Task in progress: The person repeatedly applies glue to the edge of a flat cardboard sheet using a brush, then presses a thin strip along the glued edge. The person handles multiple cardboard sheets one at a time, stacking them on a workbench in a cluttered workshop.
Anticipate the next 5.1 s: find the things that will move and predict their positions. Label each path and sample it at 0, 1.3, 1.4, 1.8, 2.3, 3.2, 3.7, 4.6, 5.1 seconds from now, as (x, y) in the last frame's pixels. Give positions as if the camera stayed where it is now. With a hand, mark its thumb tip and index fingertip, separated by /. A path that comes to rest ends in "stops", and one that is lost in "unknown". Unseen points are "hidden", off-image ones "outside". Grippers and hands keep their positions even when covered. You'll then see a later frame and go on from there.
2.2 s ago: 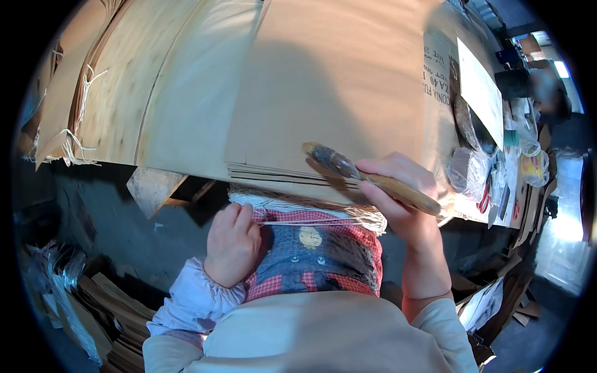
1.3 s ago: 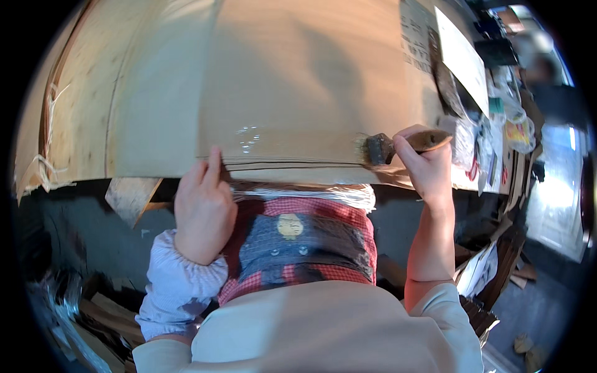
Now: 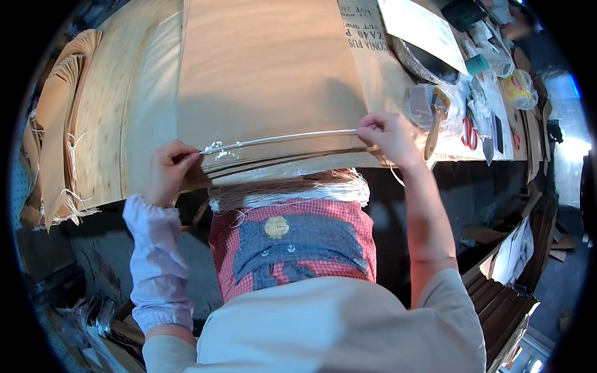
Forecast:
wooden-handled glue brush: (436, 121) (436, 121) (436, 121) (436, 121) (436, 121) (436, 121) (436, 121) (436, 121) (466, 130)
brown cardboard sheet: (269, 61) (253, 70) (262, 57) (262, 57) (260, 37) (102, 96) (126, 106) stops
brown cardboard sheet: hidden hidden hidden hidden hidden (230, 44) (231, 54) (269, 70) (269, 70)
thin white string: (285, 137) (148, 150) (179, 164) hidden hidden (184, 180) (149, 224) stops
left hand: (195, 156)/(195, 153) (196, 149)/(189, 140) (241, 170)/(235, 133) (195, 157)/(178, 140) (187, 152)/(171, 143) (83, 204)/(87, 207) (206, 183)/(208, 158) (287, 172)/(277, 126) (262, 175)/(226, 124)
right hand: (360, 133)/(361, 131) (341, 117)/(346, 101) (294, 147)/(298, 119) (354, 138)/(369, 122) (371, 134)/(375, 126) (197, 172)/(194, 164) (303, 114)/(307, 108) (444, 156)/(437, 122) (467, 137)/(469, 130)

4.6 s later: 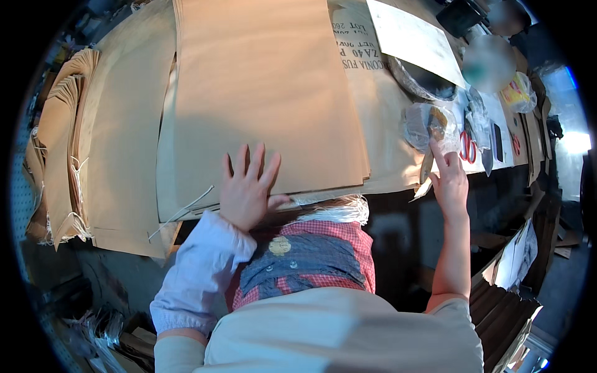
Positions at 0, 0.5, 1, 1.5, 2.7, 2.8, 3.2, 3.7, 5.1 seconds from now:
wooden-handled glue brush: (433, 142) (462, 152) (305, 166) (248, 168) (440, 138) stops
thin white string: hidden hidden hidden hidden (261, 233) (282, 238) (284, 217) (285, 164) (167, 188)
left hand: (288, 199)/(276, 155) (264, 202)/(227, 153) (257, 232)/(258, 226) (225, 220)/(221, 214) (242, 242)/(244, 238) (243, 252)/(245, 249) (179, 242)/(179, 234) (198, 183)/(197, 179) (262, 208)/(231, 163)
right hand: (441, 174)/(433, 142) (462, 158)/(464, 151) (315, 156)/(312, 151) (232, 161)/(246, 171) (404, 194)/(397, 178) (323, 239)/(317, 224) (387, 205)/(383, 203) (360, 157)/(365, 154) (285, 189)/(299, 146)

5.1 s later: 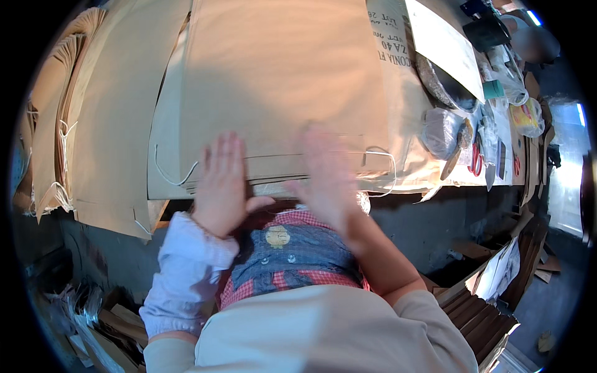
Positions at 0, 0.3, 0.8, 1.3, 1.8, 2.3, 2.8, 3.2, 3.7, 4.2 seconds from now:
brown cardboard sheet: (283, 75) (283, 75) (283, 75) (283, 75) (285, 54) (268, 52) (121, 105) (121, 122) (120, 98) (120, 98)
thin white string: (175, 182) (175, 182) (175, 182) (175, 182) (175, 182) (194, 204) (173, 204) (173, 215) (168, 208) (151, 190)
left hand: (265, 192)/(236, 138) (220, 170)/(195, 136) (264, 185)/(234, 135) (203, 159)/(178, 132) (199, 151)/(186, 128) (204, 176)/(206, 183) (75, 191)/(78, 196) (83, 200)/(88, 205) (82, 188)/(72, 183) (249, 214)/(249, 210)
right hand: (293, 174)/(315, 130) (371, 156)/(393, 129) (270, 191)/(281, 140) (366, 146)/(394, 128) (371, 141)/(386, 133) (392, 163)/(386, 155) (157, 195)/(159, 197) (154, 208)/(163, 207) (233, 260)/(221, 229) (459, 164)/(461, 148)

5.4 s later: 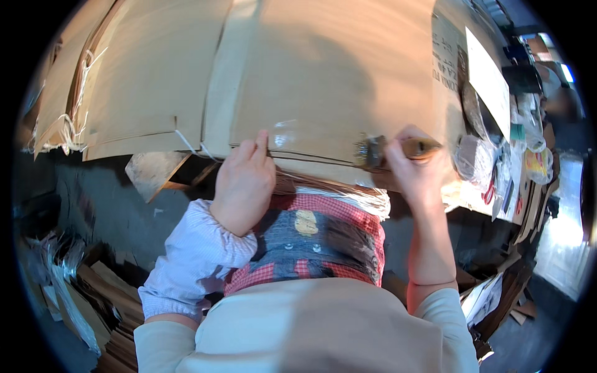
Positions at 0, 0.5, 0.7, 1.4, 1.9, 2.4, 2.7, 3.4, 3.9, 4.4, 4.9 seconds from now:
wooden-handled glue brush: (396, 151) (422, 161) (334, 142) (496, 171) (482, 180) stops
brown cardboard sheet: (338, 70) (338, 70) (338, 70) (338, 70) (338, 70) (338, 70) (338, 70) (338, 70) (338, 70) (344, 57) (344, 54)
thin white string: hidden (308, 182) (307, 188) (302, 215) (298, 239) (351, 136) (351, 140) (352, 139) (356, 140) (342, 139) (235, 143)
left hand: (259, 177)/(260, 166) (253, 173)/(255, 169) (254, 173)/(254, 171) (258, 171)/(255, 172) (274, 242)/(277, 237) (254, 124)/(255, 119) (252, 125)/(252, 117) (251, 127)/(250, 123) (254, 133)/(266, 119) (266, 164)/(270, 129) (309, 157)/(311, 117)
right hand: (390, 141)/(391, 150) (394, 134)/(398, 145) (324, 133)/(327, 137) (492, 171)/(490, 162) (347, 241)/(340, 229) (417, 160)/(417, 159) (415, 166)/(421, 166) (418, 165)/(420, 163) (407, 164)/(423, 168) (404, 156)/(405, 155) (340, 159)/(357, 123)

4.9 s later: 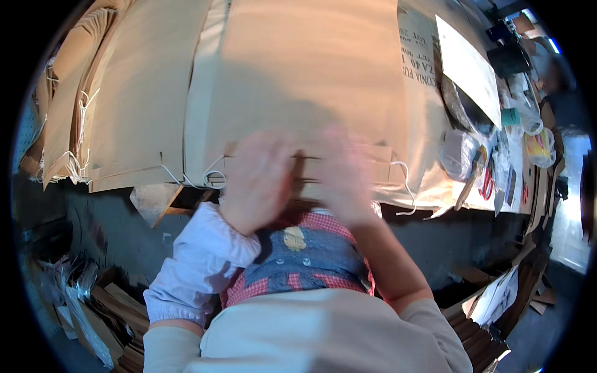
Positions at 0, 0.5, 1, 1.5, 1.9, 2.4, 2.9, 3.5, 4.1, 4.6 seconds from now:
wooden-handled glue brush: (472, 177) (472, 177) (472, 177) (472, 177) (472, 177) (472, 177) (498, 125) (498, 130) (294, 150) (385, 156)
brown cardboard sheet: (310, 75) (310, 75) (318, 47) (171, 63) (161, 78) (148, 77) stops
thin white string: (213, 171) (213, 171) (229, 163) (246, 155) (183, 172) hidden hidden hidden (170, 167) (170, 167)
left hand: (284, 177)/(278, 139) (225, 155)/(215, 130) (226, 150)/(204, 128) (103, 169)/(110, 173) (93, 163)/(87, 166) (275, 183)/(274, 176) (270, 220)/(269, 212) (253, 224)/(256, 220) (234, 198)/(234, 191) (230, 198)/(231, 193)
right hand: (315, 175)/(327, 138) (386, 163)/(408, 148) (409, 164)/(413, 146) (262, 135)/(260, 119) (208, 195)/(212, 177) (473, 186)/(476, 168) (498, 116)/(495, 126) (510, 128)/(504, 131) (285, 159)/(284, 145) (381, 152)/(383, 154)

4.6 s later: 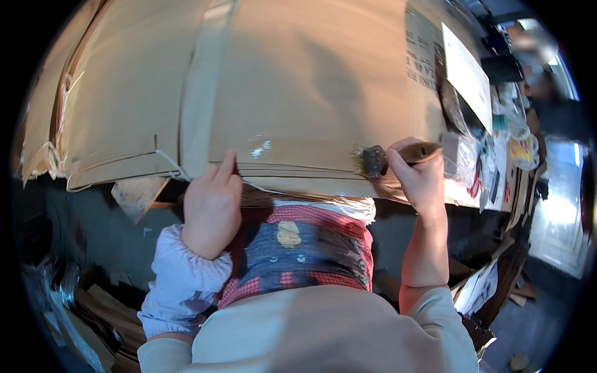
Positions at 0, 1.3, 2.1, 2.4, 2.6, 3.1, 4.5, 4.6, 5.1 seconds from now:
wooden-handled glue brush: (396, 157) (467, 178) stops
brown cardboard sheet: (312, 75) (312, 75) (320, 73) (314, 72) (318, 65) (324, 58) (330, 51) (328, 43) (231, 35)
thin white string: (271, 191) (315, 144) (315, 149) (156, 159) (153, 159) (153, 156) (153, 156) (151, 157) hidden
left hand: (229, 194)/(230, 188) (221, 141)/(221, 137) (232, 164)/(244, 144) (234, 133)/(226, 130) (239, 134)/(232, 120) (242, 156)/(211, 118) (221, 139)/(216, 118) (226, 140)/(214, 117) (113, 164)/(117, 173)
right hand: (389, 152)/(391, 154) (397, 161)/(396, 159) (386, 164)/(388, 158) (381, 149)/(386, 147) (382, 140)/(393, 129) (383, 156)/(406, 142) (391, 148)/(402, 141) (395, 150)/(405, 139) (323, 134)/(319, 121)

